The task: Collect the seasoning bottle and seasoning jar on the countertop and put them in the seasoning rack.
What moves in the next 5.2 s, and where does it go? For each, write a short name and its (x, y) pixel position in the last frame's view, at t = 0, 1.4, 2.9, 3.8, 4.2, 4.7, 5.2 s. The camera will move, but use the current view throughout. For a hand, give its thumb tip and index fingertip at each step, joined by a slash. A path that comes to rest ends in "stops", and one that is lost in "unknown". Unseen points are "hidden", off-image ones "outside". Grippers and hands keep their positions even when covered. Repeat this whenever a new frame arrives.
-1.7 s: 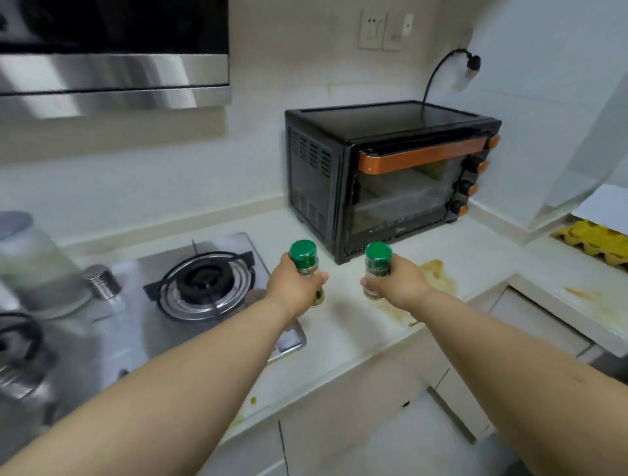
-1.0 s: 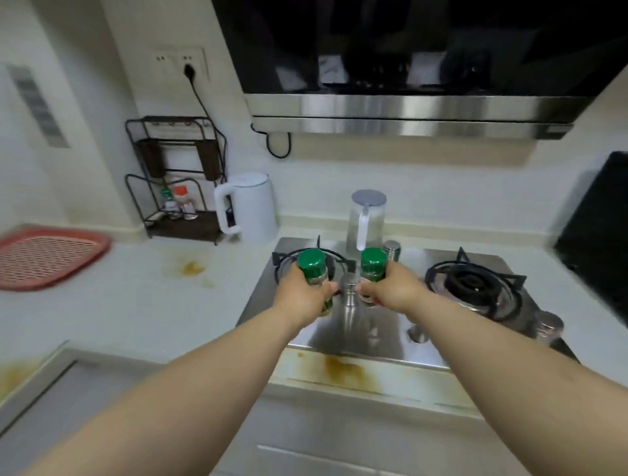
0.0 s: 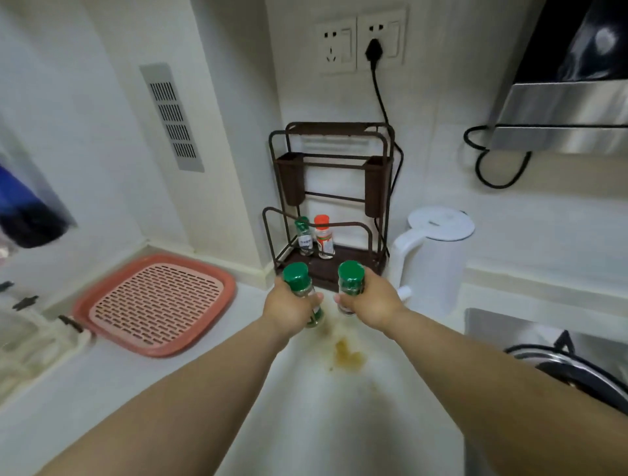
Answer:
green-capped seasoning bottle: (301, 290) (343, 233) stops
green-capped seasoning bottle: (350, 286) (366, 238) (363, 242) stops
steel seasoning shaker: outside outside outside outside outside (546, 400) (344, 312)
steel seasoning shaker: outside outside outside outside outside (627, 472) (409, 333)
left hand: (321, 291)/(297, 274) (347, 238)/(343, 239) outside outside outside (570, 430)/(553, 388) (353, 323)/(346, 297)
right hand: (333, 294)/(345, 274) (359, 238)/(366, 238) outside outside outside outside (396, 341)/(412, 313)

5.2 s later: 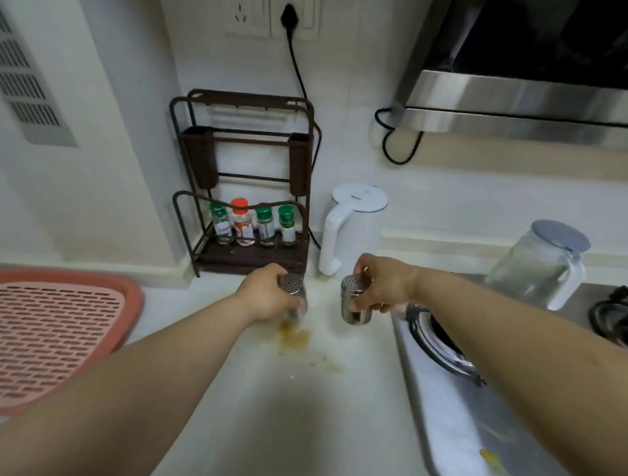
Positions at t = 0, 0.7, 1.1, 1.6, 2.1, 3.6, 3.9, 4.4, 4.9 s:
steel seasoning shaker: (292, 294) (215, 228) (218, 232) (213, 239) (209, 247) stops
steel seasoning shaker: (355, 299) (244, 231) (242, 243) (240, 244) hidden hidden hidden hidden (239, 245)
left hand: (305, 302)/(291, 279) (221, 234)/(205, 216) (218, 236)/(205, 214) (215, 243)/(209, 229) (245, 247)/(246, 237) outside outside outside outside
right hand: (352, 308)/(358, 281) (232, 241)/(242, 223) (230, 254)/(241, 238) (234, 253)/(244, 238) (275, 260)/(271, 250) outside outside outside outside

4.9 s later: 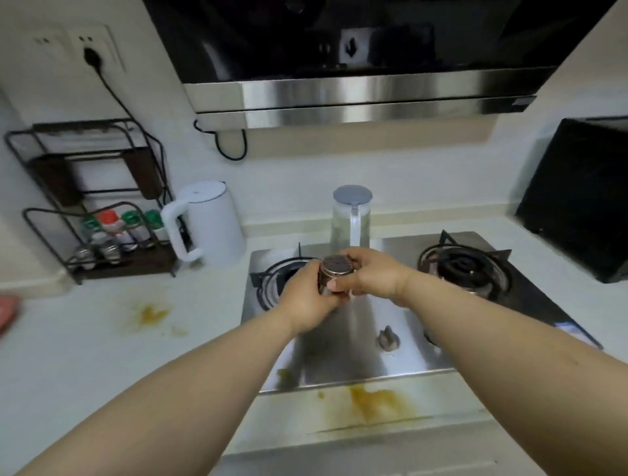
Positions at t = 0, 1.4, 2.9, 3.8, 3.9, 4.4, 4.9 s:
steel seasoning shaker: (336, 274) (117, 254) (148, 243) stops
left hand: (352, 296)/(344, 272) (124, 267)/(119, 250) (125, 258)/(140, 243) (129, 255)/(128, 260) (142, 257)/(134, 263) (336, 301)/(342, 307) (560, 348)/(557, 351)
right hand: (330, 289)/(330, 271) (99, 263)/(112, 247) (140, 246)/(159, 235) (148, 259)/(151, 261) (157, 266)/(163, 268) (363, 332)/(366, 339) (609, 391)/(602, 387)

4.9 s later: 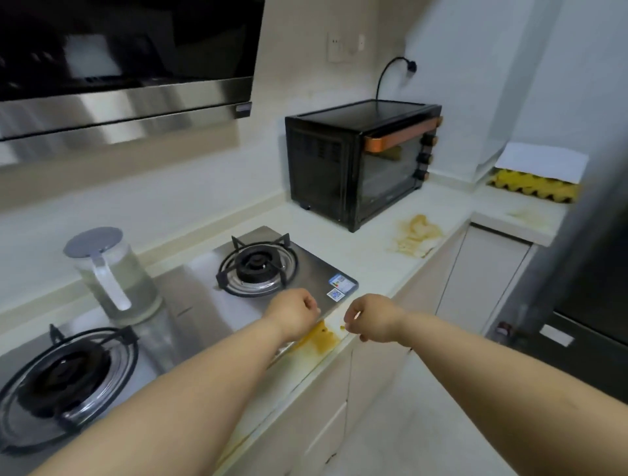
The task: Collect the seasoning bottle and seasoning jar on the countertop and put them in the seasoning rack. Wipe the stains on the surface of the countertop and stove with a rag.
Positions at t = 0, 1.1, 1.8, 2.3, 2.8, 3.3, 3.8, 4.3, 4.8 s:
white rag with pink trim: hidden hidden hidden hidden hidden hidden hidden outside (397, 304)

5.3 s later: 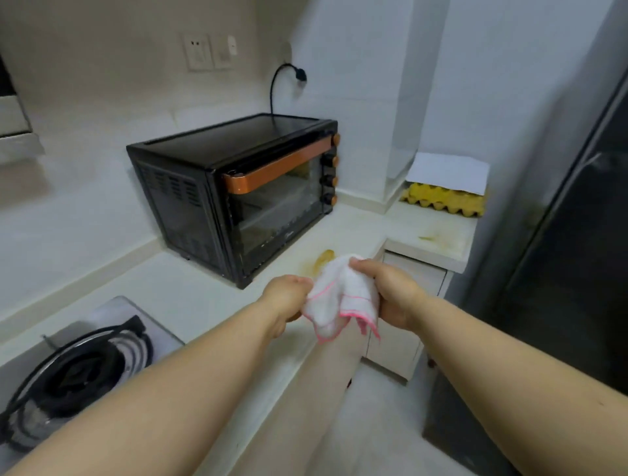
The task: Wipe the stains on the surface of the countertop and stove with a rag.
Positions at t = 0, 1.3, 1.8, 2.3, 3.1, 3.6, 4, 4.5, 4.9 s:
white rag with pink trim: (342, 297) (440, 235) (464, 238) (455, 235) (448, 221) (441, 224) (435, 226) (427, 229) (412, 220)
left hand: (314, 288)/(320, 288) (386, 237)/(382, 232) (380, 235)/(381, 236) (380, 232)/(383, 235) (378, 232)/(380, 235) (381, 228)/(383, 233) (380, 232)/(381, 235) (391, 231)/(399, 226) (391, 230)/(402, 226)
right hand: (349, 264)/(335, 269) (433, 238)/(440, 235) (457, 244)/(467, 240) (447, 238)/(458, 236) (443, 228)/(450, 221) unknown

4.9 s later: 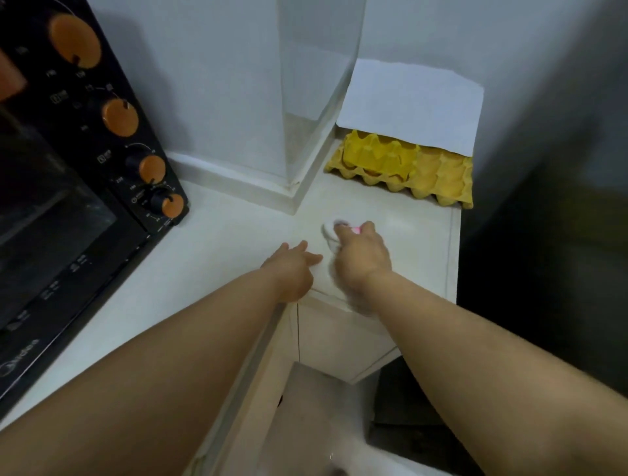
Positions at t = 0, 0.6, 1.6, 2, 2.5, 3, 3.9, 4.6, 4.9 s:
white rag with pink trim: (341, 232) (333, 266) (365, 288) (329, 287) (341, 230) (252, 248) (279, 255) (103, 424) (181, 352)
left hand: (297, 270)/(320, 247) (292, 278)/(318, 252) (285, 288)/(307, 264) (285, 290)/(306, 265) (280, 280)/(305, 255) (209, 301)/(225, 279) (137, 352)/(148, 317) outside outside
right hand: (343, 250)/(338, 222) (341, 286)/(327, 257) (373, 297)/(385, 273) (333, 299)/(343, 266) (340, 234)/(357, 213) (250, 261)/(266, 232) (284, 262)/(282, 232) (132, 424)/(91, 397) (182, 361)/(183, 319)

